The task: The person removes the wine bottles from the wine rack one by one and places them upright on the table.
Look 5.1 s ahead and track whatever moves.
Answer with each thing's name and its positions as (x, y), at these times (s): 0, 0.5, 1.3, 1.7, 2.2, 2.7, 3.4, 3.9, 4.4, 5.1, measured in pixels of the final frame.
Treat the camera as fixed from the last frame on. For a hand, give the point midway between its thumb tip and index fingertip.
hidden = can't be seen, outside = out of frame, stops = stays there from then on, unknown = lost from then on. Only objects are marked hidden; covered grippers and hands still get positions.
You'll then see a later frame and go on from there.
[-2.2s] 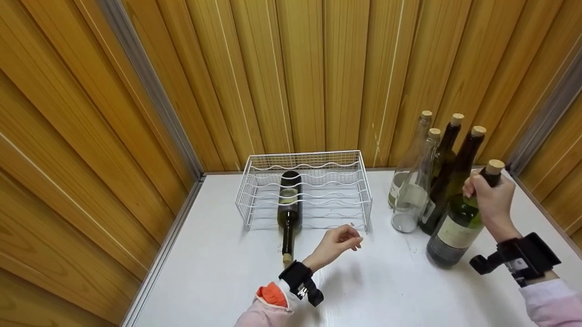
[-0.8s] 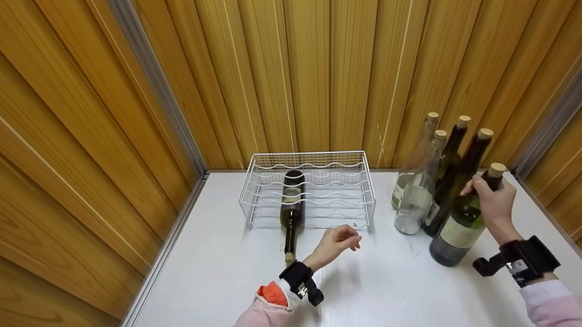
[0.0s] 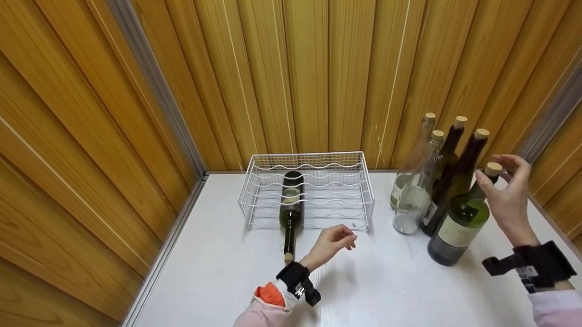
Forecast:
left hand: (360, 241) (359, 242) (330, 213) (281, 186) (244, 195) (247, 201) stops
right hand: (498, 167) (490, 163) (396, 201) (395, 209) (395, 213) (395, 214) (338, 217) (307, 224) (297, 231) (289, 232)

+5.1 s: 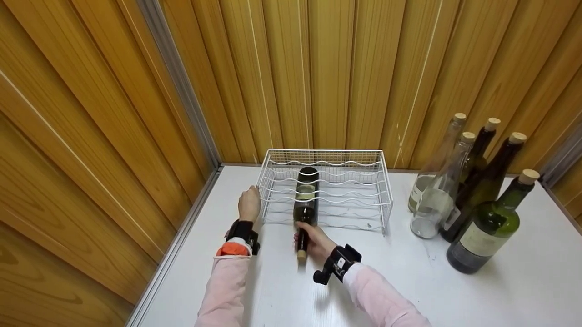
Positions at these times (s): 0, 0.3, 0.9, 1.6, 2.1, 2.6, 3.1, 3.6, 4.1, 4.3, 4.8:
dark green wine bottle with grey-banded label: (306, 202) (308, 204) (312, 206) (323, 219) (335, 231) (347, 234) (348, 236) stops
left hand: (262, 194) (261, 195) (262, 194) (261, 195) (260, 195) (260, 195) (274, 183) (342, 229) (348, 244) stops
right hand: (302, 229) (305, 232) (318, 235) (342, 251) (366, 263) (386, 258) (391, 257) stops

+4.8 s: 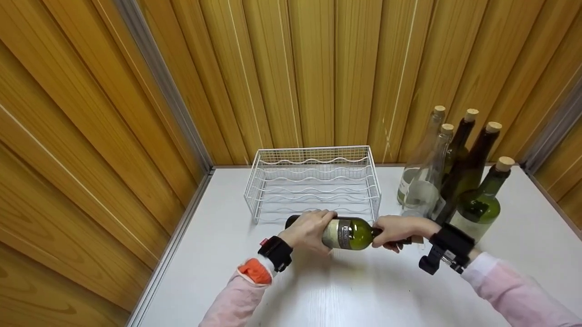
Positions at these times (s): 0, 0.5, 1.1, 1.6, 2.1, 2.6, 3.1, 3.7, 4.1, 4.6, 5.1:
dark green wine bottle with grey-banded label: (342, 233) (341, 229) (345, 218) (350, 214) (358, 214) (368, 218) (388, 219) (418, 217) (428, 216) stops
left hand: (338, 238) (338, 235) (344, 227) (354, 224) (363, 227) (374, 231) (367, 230) (354, 229) (350, 233) stops
right hand: (383, 251) (374, 208) (399, 159) (391, 164) (370, 165) (377, 168) (395, 169) (427, 169) (441, 171) stops

